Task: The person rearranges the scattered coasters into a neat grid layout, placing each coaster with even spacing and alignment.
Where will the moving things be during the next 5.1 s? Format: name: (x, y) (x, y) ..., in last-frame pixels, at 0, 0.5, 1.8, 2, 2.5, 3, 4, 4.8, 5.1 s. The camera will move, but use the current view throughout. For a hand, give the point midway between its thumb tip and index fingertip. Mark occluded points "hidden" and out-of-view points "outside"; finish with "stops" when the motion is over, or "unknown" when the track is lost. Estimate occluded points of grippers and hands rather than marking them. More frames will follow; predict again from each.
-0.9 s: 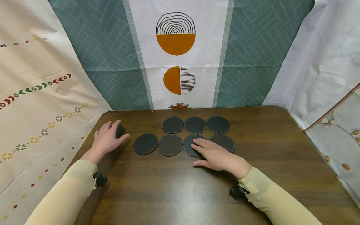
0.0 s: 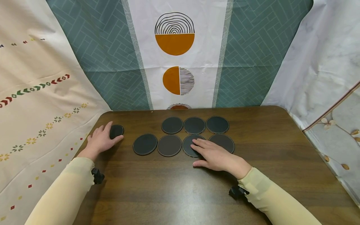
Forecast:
round black coaster: (115, 132) (115, 132) (115, 132) (115, 132) (116, 132) (121, 129) (139, 125) (148, 124) (150, 124)
left hand: (115, 128) (113, 129) (113, 130) (113, 130) (113, 130) (119, 128) (138, 123) (148, 122) (149, 121)

